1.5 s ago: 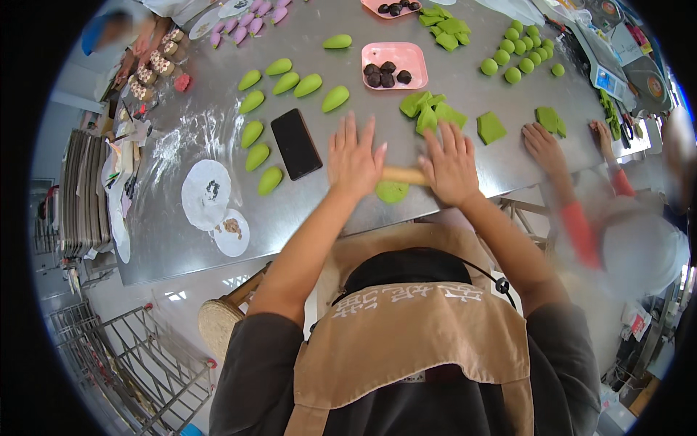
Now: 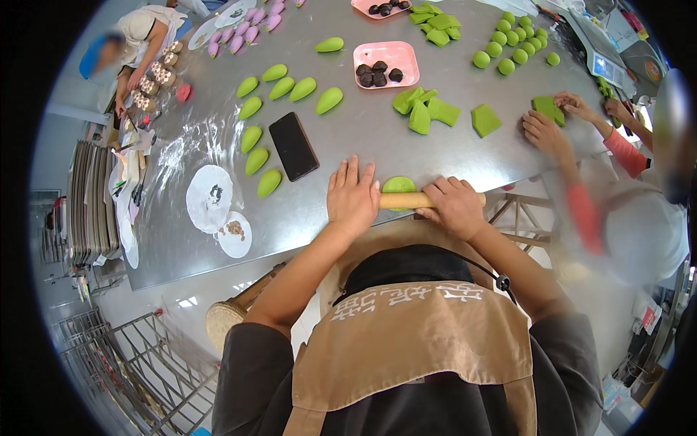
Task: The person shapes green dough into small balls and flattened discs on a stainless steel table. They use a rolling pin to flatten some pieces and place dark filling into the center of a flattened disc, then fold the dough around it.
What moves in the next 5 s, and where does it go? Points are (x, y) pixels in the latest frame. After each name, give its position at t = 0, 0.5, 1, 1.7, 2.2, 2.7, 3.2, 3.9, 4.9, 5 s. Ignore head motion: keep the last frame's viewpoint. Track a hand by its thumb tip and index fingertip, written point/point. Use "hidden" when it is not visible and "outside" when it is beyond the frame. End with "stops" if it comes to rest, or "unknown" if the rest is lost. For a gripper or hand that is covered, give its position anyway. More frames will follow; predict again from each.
wooden rolling pin: (413, 201) (410, 194) (418, 208) (414, 174) (411, 180) (425, 219) (411, 172) (463, 187) (397, 140) (397, 140)
green dough disc: (399, 193) (399, 193) (405, 189) (406, 190) (406, 190) (411, 192) (398, 188) (405, 191) (374, 169) (374, 165)
left hand: (377, 185)/(368, 158) (384, 185)/(374, 158) (404, 184)/(398, 177) (380, 145)/(370, 121) (395, 168)/(389, 149) (403, 189)/(395, 180) (379, 151)/(370, 127) (399, 185)/(399, 172) (368, 165)/(374, 155) (365, 159)/(373, 151)
right hand: (429, 207)/(432, 190) (424, 178)/(429, 153) (439, 220)/(439, 200) (426, 162)/(433, 139) (424, 167)/(428, 146) (442, 227)/(440, 209) (422, 158)/(429, 138) (481, 207)/(484, 187) (399, 83)/(398, 63) (396, 75)/(399, 58)

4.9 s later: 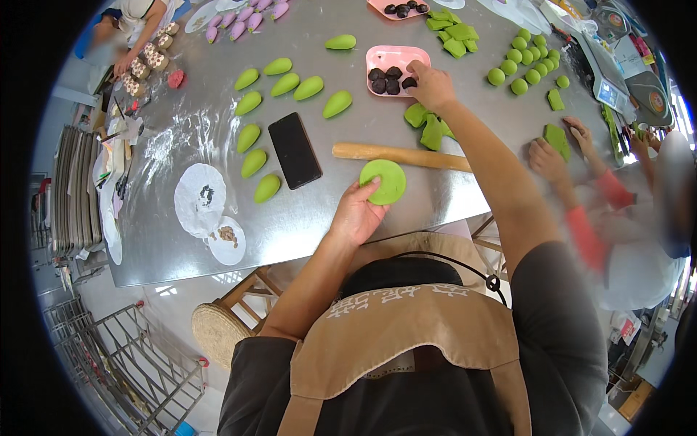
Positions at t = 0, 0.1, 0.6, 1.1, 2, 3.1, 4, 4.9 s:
green dough disc: (382, 182) (382, 178) (379, 187) (392, 218) (407, 239) (409, 236) (431, 225) (420, 226)
dark filling ball: (409, 83) (413, 74) (390, 189) (392, 218) (407, 237) (411, 236) (432, 225) (422, 226)
left hand: (376, 177)/(382, 166) (373, 171)/(381, 162) (374, 175)/(387, 169) (397, 217)/(404, 201) (417, 246)/(425, 219) (417, 230)/(426, 218) (399, 201)/(431, 199) (394, 194)/(430, 195)
right hand: (411, 90)/(412, 69) (409, 83)/(415, 65) (392, 199)/(391, 179) (413, 249)/(400, 177) (398, 275)/(387, 220) (396, 257)/(394, 202) (410, 245)/(415, 205) (397, 241)/(397, 200)

